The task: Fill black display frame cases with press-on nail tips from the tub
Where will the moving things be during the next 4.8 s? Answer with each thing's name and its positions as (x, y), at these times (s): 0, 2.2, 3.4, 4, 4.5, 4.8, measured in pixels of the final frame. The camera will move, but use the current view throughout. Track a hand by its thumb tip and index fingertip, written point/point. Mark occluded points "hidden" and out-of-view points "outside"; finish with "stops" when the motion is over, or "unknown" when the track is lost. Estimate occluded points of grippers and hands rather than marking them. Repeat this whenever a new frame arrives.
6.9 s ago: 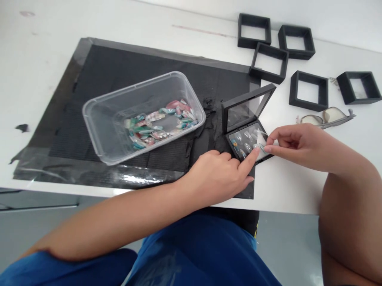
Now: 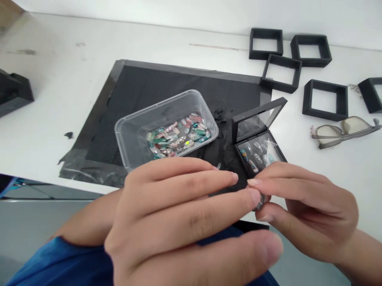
black hinged display case: (260, 143) (257, 142) (254, 141) (259, 159) (258, 157) (259, 155)
right hand: (252, 207)/(246, 190) (273, 153)/(283, 153) (286, 137)/(290, 132) (277, 138)/(278, 120) (276, 173)/(281, 168) (272, 177)/(280, 173)

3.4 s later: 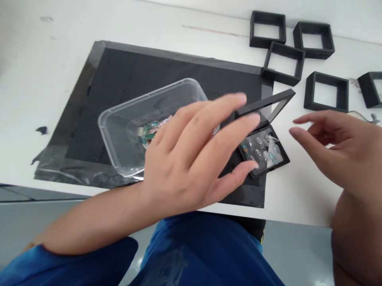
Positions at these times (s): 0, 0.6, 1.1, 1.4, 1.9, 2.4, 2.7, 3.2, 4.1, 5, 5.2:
black hinged display case: (263, 137) (267, 156) (261, 153) (260, 151) (259, 156) (257, 153) (257, 154) (256, 152) (253, 142) (256, 149) (259, 150)
left hand: (246, 155)/(249, 119) (257, 136)/(270, 127) (263, 199)/(276, 166) (258, 187)/(269, 157) (252, 175)/(265, 159) (252, 176)/(266, 160) (251, 176)/(266, 161) (247, 178)/(266, 161) (252, 156)/(259, 144) (257, 145)/(258, 129) (261, 148)/(255, 134)
right hand: (290, 132)/(293, 127) (283, 133)/(286, 114) (278, 168)/(281, 163) (273, 172)/(279, 169) (264, 177)/(280, 178) (264, 175)/(278, 179) (262, 177)/(272, 179) (259, 176)/(273, 181) (273, 152)/(273, 143) (268, 156)/(270, 134) (268, 154)/(275, 118)

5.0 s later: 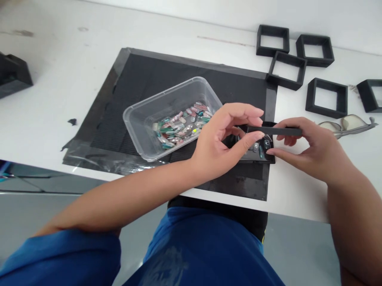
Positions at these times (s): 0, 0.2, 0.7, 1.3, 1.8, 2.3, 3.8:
left hand: (262, 137)/(263, 121) (265, 139)/(260, 125) (262, 143)/(259, 130) (260, 142)/(259, 142) (261, 142)/(253, 148) (261, 144)/(257, 147) (259, 144)/(257, 137)
right hand: (270, 151)/(273, 131) (271, 150)/(277, 117) (271, 152)/(272, 118) (263, 159)/(271, 117) (266, 155)/(270, 117) (264, 155)/(269, 120) (279, 159)/(270, 133)

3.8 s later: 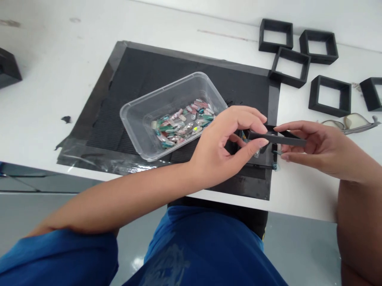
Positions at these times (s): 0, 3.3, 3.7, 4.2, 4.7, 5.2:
black hinged display case: (264, 146) (248, 144) stops
teal press-on nail tip: (275, 167) (275, 167) (275, 167) (277, 166) (277, 167) (282, 167)
left hand: (265, 143)/(263, 136) (170, 119)/(186, 113) (178, 126)/(193, 119) (175, 123)/(180, 126) (164, 119)/(182, 116) (161, 100)/(184, 101)

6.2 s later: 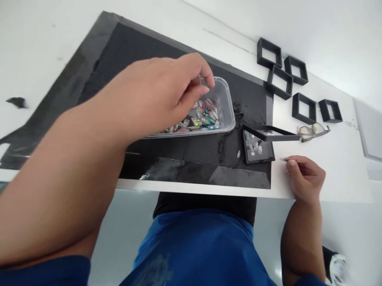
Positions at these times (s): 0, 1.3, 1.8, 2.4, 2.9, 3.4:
teal press-on nail tip: (285, 160) hidden hidden hidden (242, 138) (234, 141)
pale translucent nail tip: hidden hidden outside (156, 8) (174, 36) (178, 42)
right hand: (286, 160)/(283, 161) (211, 98)/(211, 98) unknown

